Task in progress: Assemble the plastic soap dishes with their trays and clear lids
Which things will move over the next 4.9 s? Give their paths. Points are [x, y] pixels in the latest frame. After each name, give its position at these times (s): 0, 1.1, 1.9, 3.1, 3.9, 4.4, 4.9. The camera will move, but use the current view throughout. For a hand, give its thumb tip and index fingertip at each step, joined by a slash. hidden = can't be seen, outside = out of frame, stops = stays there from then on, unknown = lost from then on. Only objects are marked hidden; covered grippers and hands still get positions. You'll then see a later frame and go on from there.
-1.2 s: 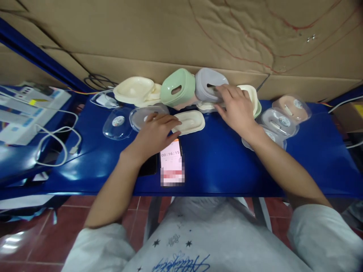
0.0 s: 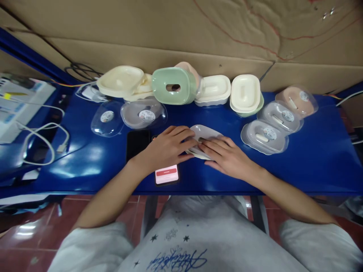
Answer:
gray soap dish: [204, 140] [202, 137] [202, 137] [208, 136] [209, 134] [299, 127] hidden
clear lid with sticker: [145, 114] [145, 116] [149, 115] [208, 133] [208, 131] [305, 125] hidden
green soap dish: [174, 86] [174, 86] [174, 86] [174, 86] [174, 86] [171, 110] [183, 123]
left hand: [193, 153]/[196, 145] [159, 127]/[160, 113] [156, 129]/[156, 107] [200, 150]/[208, 128] [200, 148]/[209, 129] [185, 126]/[190, 120] [197, 143]/[203, 139]
right hand: [205, 162]/[199, 147] [206, 155]/[196, 145] [206, 156]/[196, 145] [216, 151]/[209, 130] [214, 150]/[212, 128] [278, 159]/[331, 137] unknown

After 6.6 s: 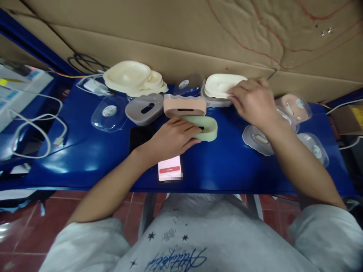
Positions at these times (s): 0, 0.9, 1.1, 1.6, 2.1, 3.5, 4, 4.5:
green soap dish: [200, 128] [214, 143] [216, 143] [214, 143] [213, 142] [213, 142] [213, 142] [216, 140]
cream drain tray: [225, 85] [219, 154] [219, 156] [214, 144] [213, 141] [213, 141] hidden hidden
clear lid with sticker: [187, 85] [187, 85] [187, 85] [187, 85] [187, 85] [231, 89] [235, 144] [228, 138]
left hand: [199, 140]/[199, 134] [215, 158]/[214, 150] [213, 159]/[216, 149] [206, 152]/[209, 150] [188, 118]/[189, 103] [194, 113]/[209, 94] [209, 154]/[229, 149] [202, 148]/[221, 144]
right hand: [229, 96]/[228, 95] [224, 163]/[220, 148] [224, 159]/[218, 149] [222, 159]/[215, 152] [221, 157]/[215, 148] [219, 157]/[213, 140] [244, 147]/[251, 155] [231, 153]/[231, 133]

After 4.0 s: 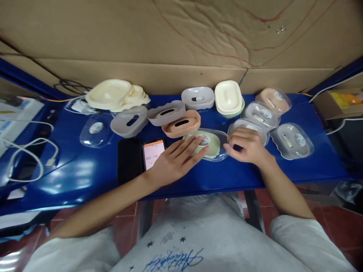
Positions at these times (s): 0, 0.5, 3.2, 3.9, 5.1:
green soap dish: [202, 144] [201, 141] [305, 131] stops
clear lid with sticker: [209, 144] [202, 139] [306, 130] stops
peach soap dish: [181, 124] [181, 124] [199, 144] [194, 136] [191, 135]
cream drain tray: [229, 97] [229, 97] [229, 97] [229, 97] [222, 102]
left hand: [192, 155]/[209, 149] [186, 151]/[203, 145] [188, 144]/[188, 145] [190, 152]/[193, 136] [164, 131]/[172, 128]
right hand: [225, 145]/[233, 151] [215, 152]/[211, 133] [248, 155]/[257, 137] [205, 150]/[201, 125] [224, 126]/[224, 120]

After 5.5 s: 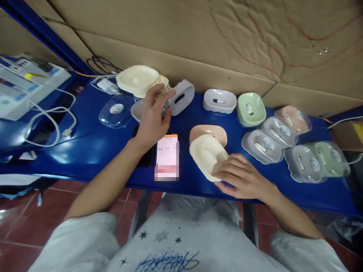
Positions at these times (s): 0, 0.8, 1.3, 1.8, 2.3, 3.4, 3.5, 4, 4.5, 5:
peach soap dish: [208, 134] [211, 130] [214, 127] [210, 138] [205, 140] stops
cream drain tray: [209, 156] [203, 165] [201, 154] [206, 149] [204, 143] [205, 140] [205, 140] [205, 140] hidden hidden
clear lid with sticker: [117, 111] [117, 111] [117, 111] [117, 111] [117, 111] [117, 111] [117, 111] [99, 108] [208, 138] [209, 139]
left hand: [171, 109]/[176, 93] [198, 140]/[203, 134] [197, 140]/[203, 134] [194, 143]/[202, 141] [190, 147]/[195, 145] [106, 101]/[105, 95] [117, 114]/[108, 96] [113, 124]/[95, 106] [195, 149]/[207, 136] [198, 152]/[209, 133]
right hand: [217, 180]/[214, 177] [214, 184]/[209, 183] [212, 171]/[204, 169] [220, 157]/[214, 144] [215, 158]/[206, 150] [215, 160]/[208, 149] [215, 159]/[207, 149] [215, 161]/[208, 149] [216, 159]/[222, 135] [217, 156]/[213, 139]

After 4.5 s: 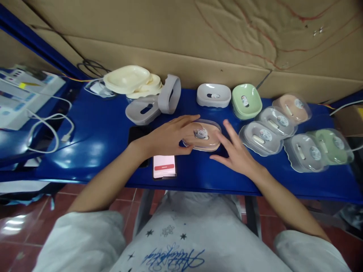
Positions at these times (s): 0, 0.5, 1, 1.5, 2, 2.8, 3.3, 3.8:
peach soap dish: [201, 137] [203, 136] [201, 135] [211, 133] [295, 109] stops
gray soap dish: [170, 94] [170, 94] [170, 94] [170, 94] [170, 94] [169, 93] [184, 112] [192, 122]
clear lid with sticker: [202, 134] [203, 134] [202, 133] [212, 131] [297, 107] stops
gray soap dish: [214, 95] [214, 95] [214, 95] [214, 95] [214, 95] [212, 95] [213, 82] [226, 123]
left hand: [190, 145]/[201, 132] [194, 148]/[203, 128] [194, 148]/[203, 130] [196, 148]/[203, 121] [193, 144]/[200, 136] [176, 115]/[177, 100] [174, 116]/[177, 113] [155, 100]/[154, 86]
right hand: [213, 154]/[215, 129] [213, 151]/[207, 134] [212, 152]/[209, 131] [222, 148]/[221, 128] [280, 124]/[315, 107] [210, 107]/[209, 96] [216, 90]/[211, 86] [224, 135]/[220, 127]

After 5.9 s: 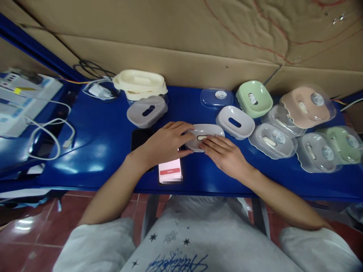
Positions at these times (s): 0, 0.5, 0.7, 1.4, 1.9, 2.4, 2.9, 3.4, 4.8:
gray soap dish: [204, 138] [203, 135] [203, 135] [203, 135] [202, 135] [204, 133] [228, 140] [290, 135] [291, 138]
gray soap dish: [235, 122] [235, 122] [235, 122] [235, 122] [235, 122] [235, 122] [235, 122] [237, 122] [187, 111]
clear lid with sticker: [217, 98] [217, 98] [217, 98] [208, 126] [203, 132] [204, 131] [232, 138] [294, 133] [295, 136]
green soap dish: [254, 98] [254, 98] [254, 98] [254, 98] [254, 98] [254, 98] [254, 98] [254, 98] [203, 145]
left hand: [191, 149]/[193, 141] [197, 126]/[198, 121] [206, 111]/[215, 96] [197, 137]/[203, 121] [198, 151]/[207, 123] [197, 148]/[206, 125] [204, 155]/[214, 119] [218, 143]/[233, 131] [183, 123]/[188, 115]
right hand: [209, 152]/[196, 147] [208, 150]/[197, 143] [207, 150]/[196, 143] [214, 145]/[219, 123] [212, 146]/[202, 130] [213, 145]/[202, 130] [237, 158]/[237, 135] [283, 153]/[315, 127] [209, 161]/[203, 156]

